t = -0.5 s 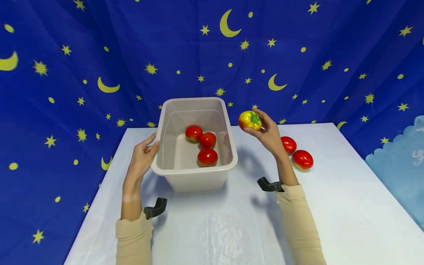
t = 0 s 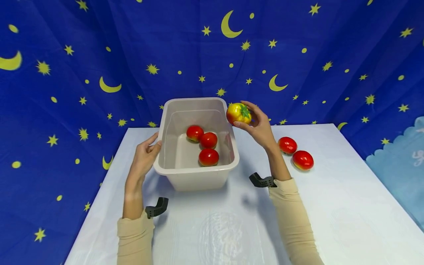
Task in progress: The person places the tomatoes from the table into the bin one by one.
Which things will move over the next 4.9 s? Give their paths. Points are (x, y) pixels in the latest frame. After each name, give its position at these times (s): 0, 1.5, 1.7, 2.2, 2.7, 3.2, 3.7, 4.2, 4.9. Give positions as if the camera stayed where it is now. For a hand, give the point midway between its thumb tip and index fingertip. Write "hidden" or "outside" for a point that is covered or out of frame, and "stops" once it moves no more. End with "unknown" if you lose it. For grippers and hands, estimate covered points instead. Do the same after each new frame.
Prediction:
red and yellow tomato: (239, 114) (218, 122) (219, 122) (218, 154) stops
right hand: (237, 112) (215, 120) (215, 120) (218, 122) (231, 124) (251, 130) (272, 131) (302, 130) (313, 140)

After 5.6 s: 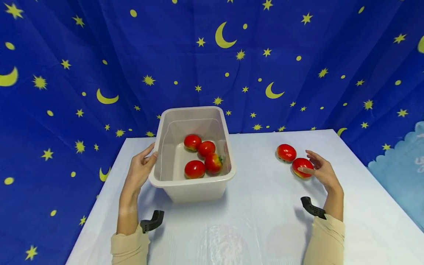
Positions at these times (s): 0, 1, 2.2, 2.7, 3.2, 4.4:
red and yellow tomato: (303, 168) hidden (307, 162) (299, 155) (281, 152) (253, 140)

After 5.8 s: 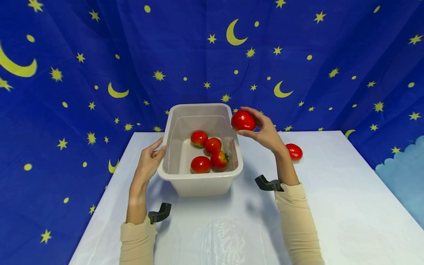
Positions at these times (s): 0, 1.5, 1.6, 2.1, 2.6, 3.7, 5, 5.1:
red and yellow tomato: (243, 121) (225, 124) (224, 125) (222, 126) (187, 170) stops
right hand: (238, 120) (221, 122) (220, 123) (219, 124) (223, 125) (244, 129) (266, 135) (268, 134)

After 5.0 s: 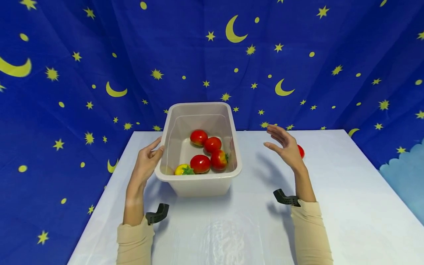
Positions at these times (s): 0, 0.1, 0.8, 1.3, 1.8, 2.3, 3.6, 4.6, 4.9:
red and yellow tomato: (300, 152) (300, 152) (300, 152) (300, 152) (300, 152) (296, 148) (288, 144) (251, 126) (242, 120)
right hand: (266, 134) (269, 134) (284, 133) (286, 135) (294, 136) (294, 140) (285, 141) (253, 122) (245, 117)

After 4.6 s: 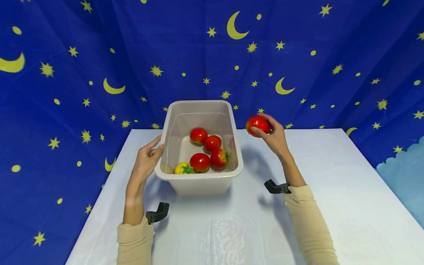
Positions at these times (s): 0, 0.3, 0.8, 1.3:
red and yellow tomato: (258, 127) (250, 121) (226, 123) (218, 143)
right hand: (254, 121) (246, 116) (221, 120) (213, 126)

